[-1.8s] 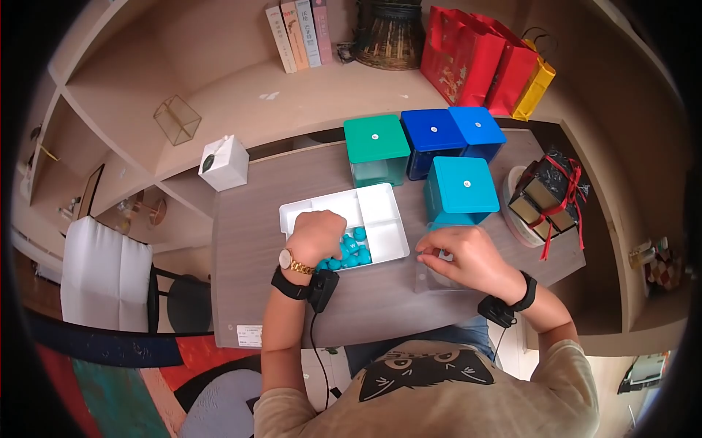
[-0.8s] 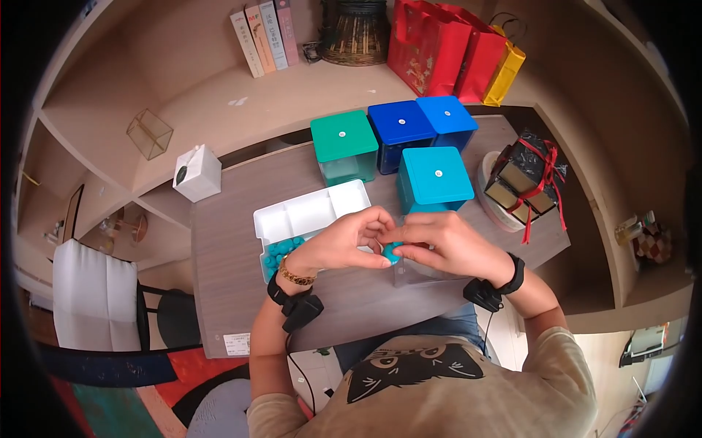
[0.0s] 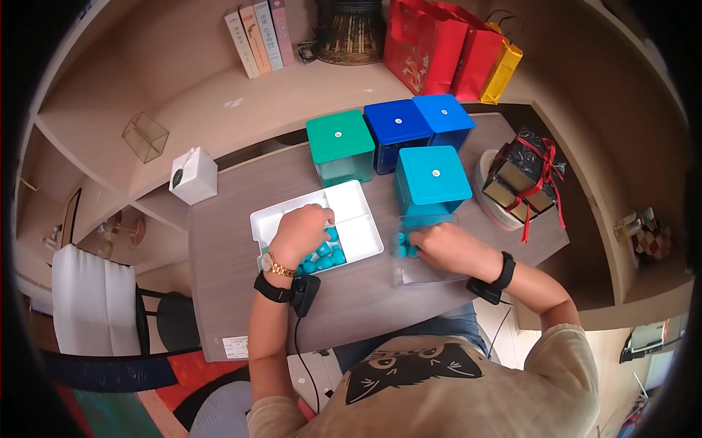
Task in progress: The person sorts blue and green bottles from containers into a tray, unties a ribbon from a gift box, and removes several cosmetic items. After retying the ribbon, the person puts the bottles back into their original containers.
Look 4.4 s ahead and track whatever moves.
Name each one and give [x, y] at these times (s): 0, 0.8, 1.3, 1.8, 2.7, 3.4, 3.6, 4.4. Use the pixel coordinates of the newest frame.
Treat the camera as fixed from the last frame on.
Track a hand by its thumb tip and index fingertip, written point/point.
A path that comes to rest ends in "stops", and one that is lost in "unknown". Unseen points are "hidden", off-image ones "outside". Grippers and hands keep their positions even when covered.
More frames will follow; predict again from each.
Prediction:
small teal bottle: hidden [345, 228] [386, 243] [431, 250] hidden hidden hidden [425, 250]
small teal bottle: hidden hidden hidden hidden hidden [372, 225] [392, 217] [438, 248]
left hand: [322, 237]/[328, 224] [343, 235]/[338, 224] [381, 238]/[383, 214] [335, 230]/[338, 220] [314, 237]/[313, 237] [369, 239]/[368, 221] [390, 232]/[397, 223] [365, 243]/[361, 234]
right hand: [425, 251]/[423, 246] [418, 249]/[416, 242] [393, 252]/[380, 231] [437, 252]/[438, 244] [435, 248]/[432, 245] [424, 249]/[426, 236] [410, 250]/[412, 221] [451, 252]/[450, 246]

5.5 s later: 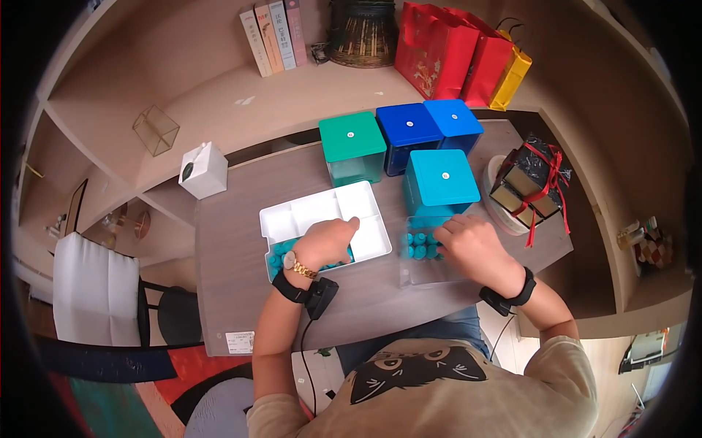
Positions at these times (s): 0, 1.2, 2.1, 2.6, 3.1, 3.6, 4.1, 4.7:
small teal bottle: hidden [409, 249] [411, 266] stops
small teal bottle: hidden hidden hidden [361, 232] [413, 246] [412, 239] [426, 255] [420, 264]
left hand: [342, 258]/[349, 233] [401, 238]/[404, 205] [333, 258]/[331, 242] [360, 227]/[357, 212] [408, 241]/[402, 208] [415, 258]/[410, 213] [345, 255]/[344, 226] [315, 257]/[315, 240]
right hand: [446, 249]/[445, 242] [420, 247]/[418, 239] [420, 268]/[416, 258] [437, 250]/[433, 235] [413, 263]/[407, 220] [423, 237]/[417, 223] [440, 260]/[438, 251] [430, 263]/[427, 260]

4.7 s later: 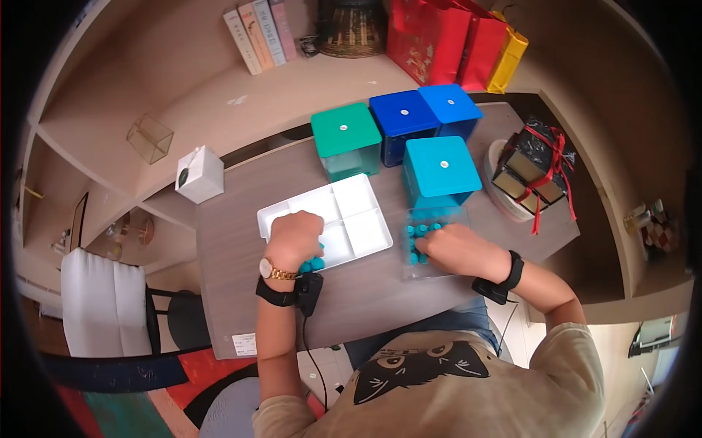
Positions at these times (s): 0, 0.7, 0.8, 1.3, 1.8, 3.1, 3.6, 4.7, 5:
small teal bottle: hidden [357, 234] [376, 244] [411, 253] [436, 256] hidden [437, 255] stops
left hand: [315, 255]/[314, 237] [358, 242]/[361, 208] [375, 249]/[381, 202] [382, 257]/[389, 211] [303, 245]/[297, 230] [388, 234]/[386, 204] [404, 247]/[400, 211] [357, 290]/[347, 271] [357, 299]/[351, 279]
right hand: [433, 256]/[429, 253] [423, 243]/[420, 230] [417, 243]/[408, 225] [427, 255]/[419, 244] [448, 254]/[446, 250] [401, 248]/[391, 214] [409, 237]/[402, 219] [433, 255]/[430, 246] [439, 254]/[432, 243]

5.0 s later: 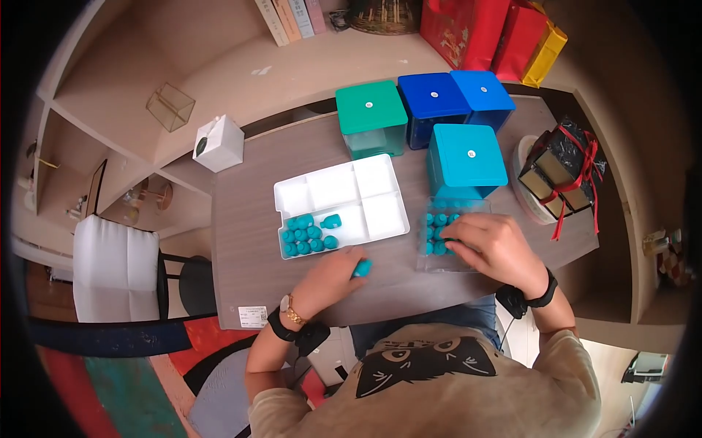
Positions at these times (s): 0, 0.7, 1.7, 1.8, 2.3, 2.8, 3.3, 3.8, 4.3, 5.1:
small teal bottle: [362, 268] [435, 259] hidden hidden hidden hidden hidden hidden hidden hidden
small teal bottle: [331, 221] [331, 221] [338, 220] [340, 221] [403, 210] [460, 219] [433, 258] [423, 261] stops
left hand: [366, 283]/[363, 262] [425, 263]/[434, 238] [335, 230]/[336, 214] [336, 229]/[337, 213] [396, 217]/[396, 202] [449, 213]/[450, 209] [436, 219]/[434, 216] [433, 217]/[435, 213] [368, 215]/[369, 209] [333, 219]/[332, 213]
right hand: [456, 249]/[450, 236] [449, 260]/[439, 247] [468, 246]/[469, 250] [468, 246]/[469, 249] [458, 239]/[456, 216] [475, 216]/[471, 203] [450, 262]/[451, 253] [434, 266]/[438, 255] [461, 275]/[460, 258] [459, 283]/[464, 267]

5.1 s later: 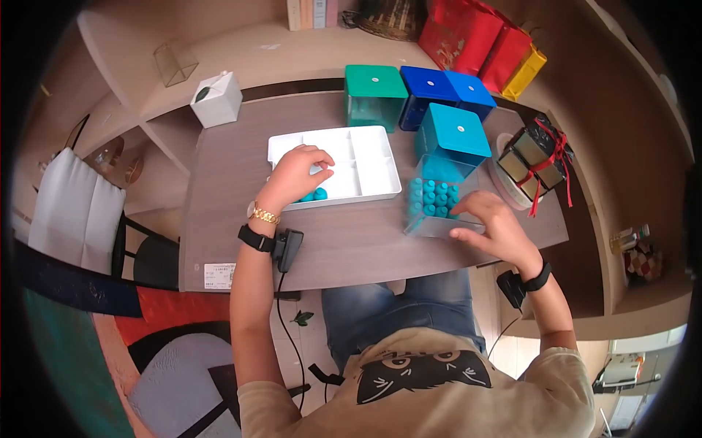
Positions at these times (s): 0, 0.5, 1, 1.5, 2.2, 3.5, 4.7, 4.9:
small teal bottle: hidden [304, 181] [334, 160] [375, 192] hidden hidden hidden [453, 221]
small teal bottle: hidden hidden hidden hidden hidden [298, 172] [395, 189] [443, 170]
left hand: [328, 171]/[328, 166] [318, 199]/[318, 184] [327, 152]/[335, 148] [370, 184]/[375, 161] [313, 149]/[309, 147] [301, 172]/[295, 165] [380, 189]/[384, 167] [354, 163]/[354, 157]
right hand: [456, 229]/[461, 214] [461, 215]/[465, 210] [448, 197]/[446, 186] [389, 192]/[375, 176] [465, 221]/[460, 218] [473, 187]/[468, 170] [414, 184]/[401, 175] [455, 174]/[453, 164]

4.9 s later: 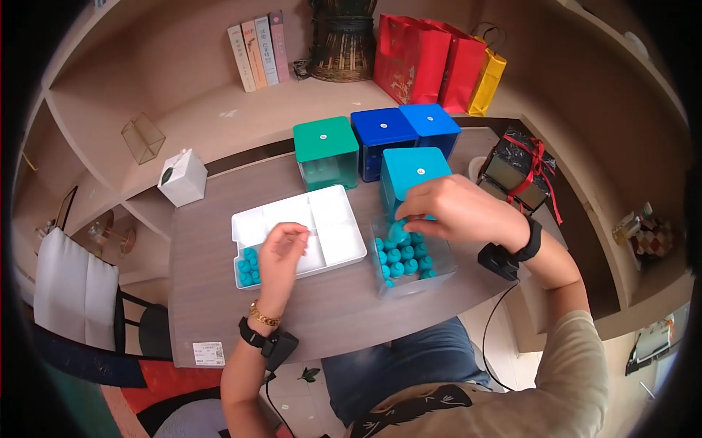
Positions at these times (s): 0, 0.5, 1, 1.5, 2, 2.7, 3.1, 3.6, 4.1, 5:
small teal bottle: hidden hidden hidden [256, 253] [309, 250] [396, 224] hidden hidden hidden hidden
small teal bottle: [276, 260] [276, 260] [276, 260] [276, 260] hidden hidden hidden [278, 259] [319, 250] [392, 234]
left hand: [308, 237]/[308, 230] [289, 233]/[288, 227] [253, 240]/[245, 239] [254, 245]/[249, 246] [301, 237]/[301, 231] [312, 241]/[305, 234] [283, 238]/[277, 235] [277, 263]/[272, 252] [307, 249]/[310, 238] [303, 244]/[297, 236]
right hand: [413, 232]/[409, 222] [436, 225]/[434, 223] [434, 229]/[430, 221] [428, 236]/[429, 226] [376, 258]/[367, 242] [410, 226]/[406, 216] [421, 232]/[421, 228] [417, 235]/[409, 224] [377, 256]/[366, 237] [402, 233]/[401, 224]

